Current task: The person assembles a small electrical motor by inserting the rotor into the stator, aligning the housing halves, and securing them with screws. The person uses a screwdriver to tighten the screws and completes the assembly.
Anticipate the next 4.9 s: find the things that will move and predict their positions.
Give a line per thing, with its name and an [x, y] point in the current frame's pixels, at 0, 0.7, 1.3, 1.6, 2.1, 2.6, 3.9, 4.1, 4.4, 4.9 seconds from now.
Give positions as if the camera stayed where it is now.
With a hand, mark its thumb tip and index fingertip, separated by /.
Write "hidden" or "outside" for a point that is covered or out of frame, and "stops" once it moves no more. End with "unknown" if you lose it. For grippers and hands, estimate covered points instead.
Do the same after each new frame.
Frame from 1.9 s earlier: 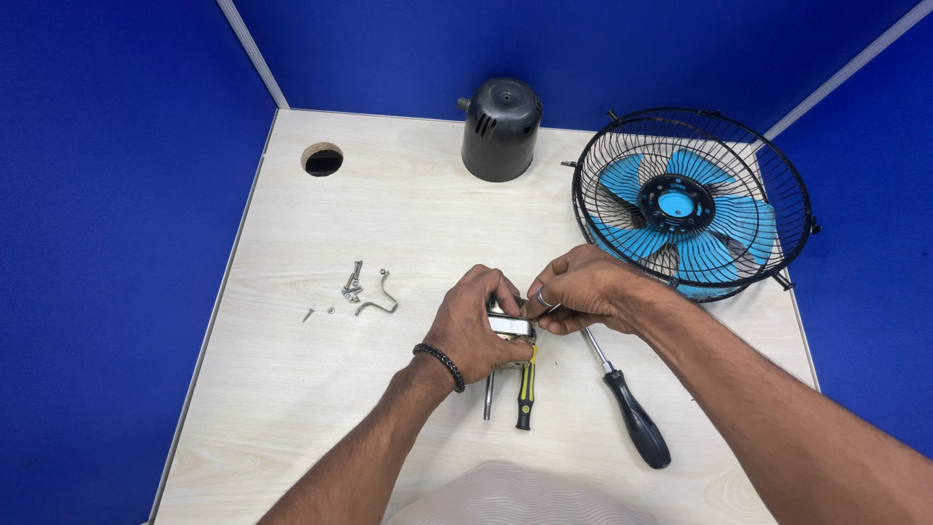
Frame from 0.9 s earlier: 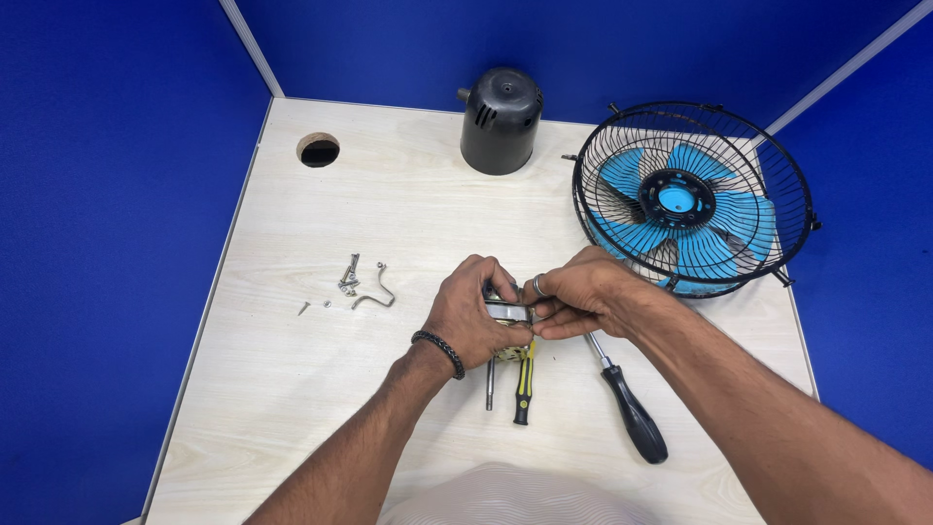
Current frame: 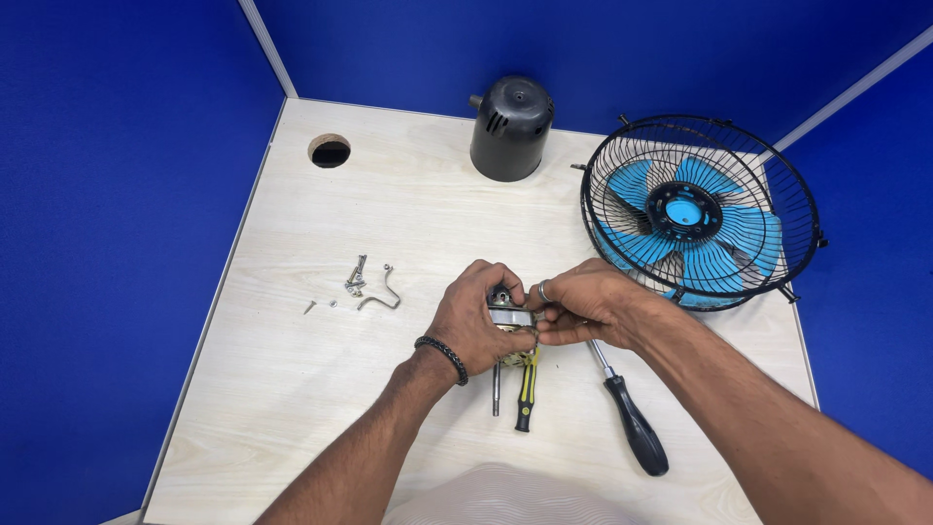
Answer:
small metal electric motor with shaft: [510, 318] [508, 316] [510, 317] [510, 319] [510, 319] [509, 320] [462, 305] [465, 300] [462, 294] [457, 292]
left hand: [529, 346]/[518, 304] [533, 344]/[519, 297] [536, 344]/[521, 298] [532, 343]/[522, 298] [529, 349]/[519, 299] [531, 349]/[521, 299] [483, 325]/[458, 273] [485, 325]/[459, 274] [482, 320]/[455, 270] [477, 315]/[455, 263]
right hand: [533, 299]/[537, 312] [530, 301]/[532, 311] [529, 298]/[533, 312] [529, 304]/[533, 317] [534, 302]/[539, 310] [529, 305]/[536, 316] [419, 236]/[413, 230] [406, 238]/[399, 225] [402, 233]/[395, 220] [415, 232]/[420, 226]

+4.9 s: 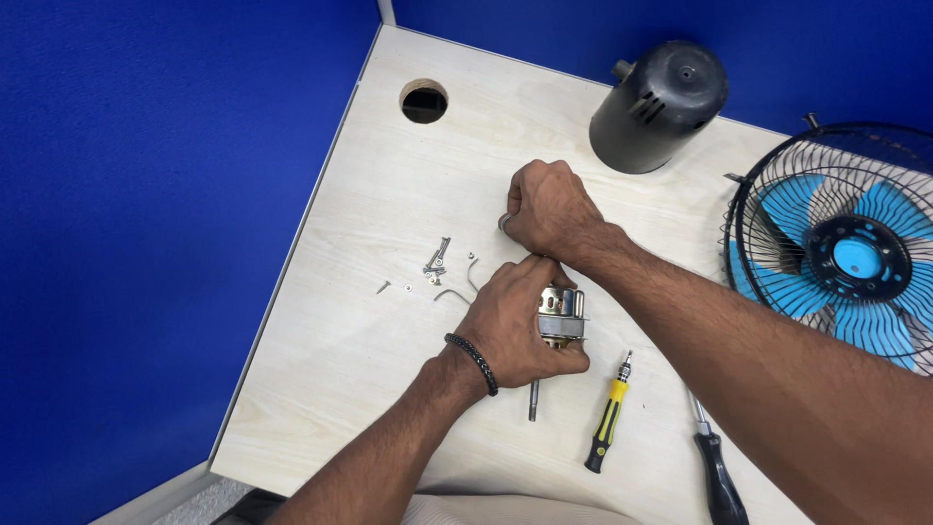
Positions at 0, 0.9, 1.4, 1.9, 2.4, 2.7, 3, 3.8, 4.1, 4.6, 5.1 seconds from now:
small metal electric motor with shaft: [558, 322] [564, 326] [567, 337] stops
left hand: [580, 359]/[561, 284] [576, 362]/[576, 307] [577, 375]/[578, 319] stops
right hand: [514, 227]/[522, 221] [608, 327]/[603, 325] [604, 344]/[604, 340] [603, 336]/[605, 332] [597, 331]/[602, 341] [590, 330]/[605, 344] [605, 337]/[602, 333] [595, 336]/[606, 346] [600, 332]/[607, 341] [605, 330]/[604, 341] [598, 332]/[604, 343]

